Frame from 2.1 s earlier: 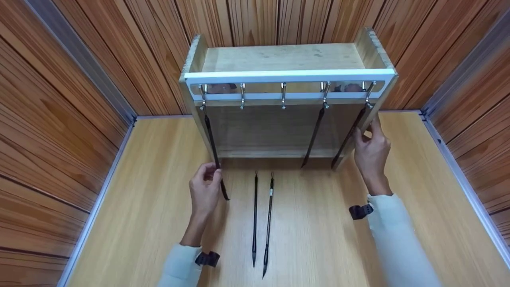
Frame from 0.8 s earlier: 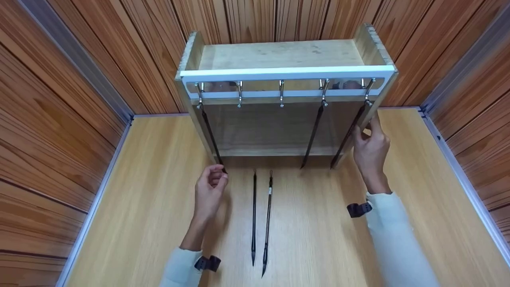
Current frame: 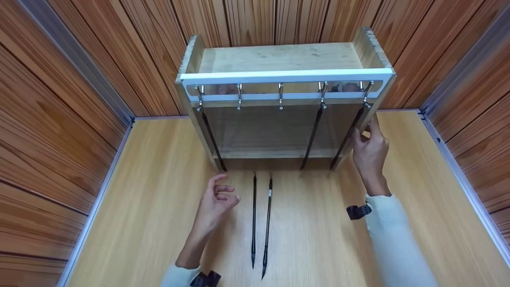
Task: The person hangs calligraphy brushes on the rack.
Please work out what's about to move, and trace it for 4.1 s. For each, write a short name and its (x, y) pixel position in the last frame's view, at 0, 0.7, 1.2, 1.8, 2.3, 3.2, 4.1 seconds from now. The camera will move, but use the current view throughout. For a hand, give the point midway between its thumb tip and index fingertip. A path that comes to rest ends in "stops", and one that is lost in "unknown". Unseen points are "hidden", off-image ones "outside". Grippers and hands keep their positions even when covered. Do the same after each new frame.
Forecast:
left hand: (236, 186) (231, 204) (236, 214) (249, 219) (256, 223) (256, 222) (255, 216)

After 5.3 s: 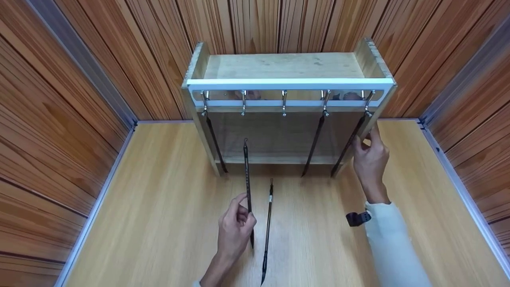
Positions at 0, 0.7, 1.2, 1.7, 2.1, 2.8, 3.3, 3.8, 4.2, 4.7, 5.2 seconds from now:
black calligraphy brush: (249, 195) (249, 182) (245, 171) (246, 169) (248, 171) (247, 168) (246, 164) (246, 158) (248, 152) (247, 144) (247, 144)
left hand: (253, 205) (253, 194) (249, 183) (250, 182) (251, 183) (250, 180) (250, 176) (252, 175) (253, 170) (256, 174) (261, 174)

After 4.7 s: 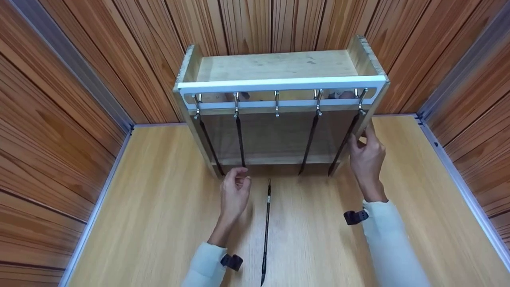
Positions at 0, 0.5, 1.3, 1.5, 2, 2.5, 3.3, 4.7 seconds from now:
left hand: (252, 175) (257, 176) (257, 197) (253, 202) (251, 219) (253, 227) (271, 236) (275, 231)

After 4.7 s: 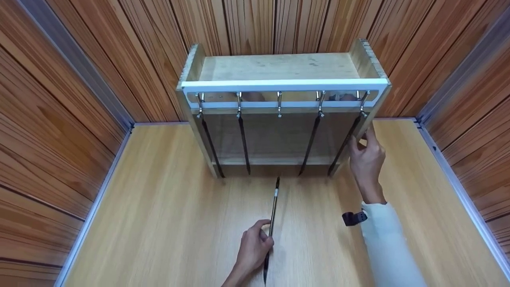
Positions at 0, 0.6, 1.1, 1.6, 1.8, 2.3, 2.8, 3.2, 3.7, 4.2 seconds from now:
brown calligraphy brush with white label: (271, 230) (274, 220) (276, 212) (275, 202) (276, 197) (274, 183) (277, 177) (277, 173) (275, 163) (275, 152)
left hand: (274, 231) (277, 223) (279, 217) (278, 210) (278, 206) (278, 195) (280, 188) (280, 184) (278, 180) (277, 175)

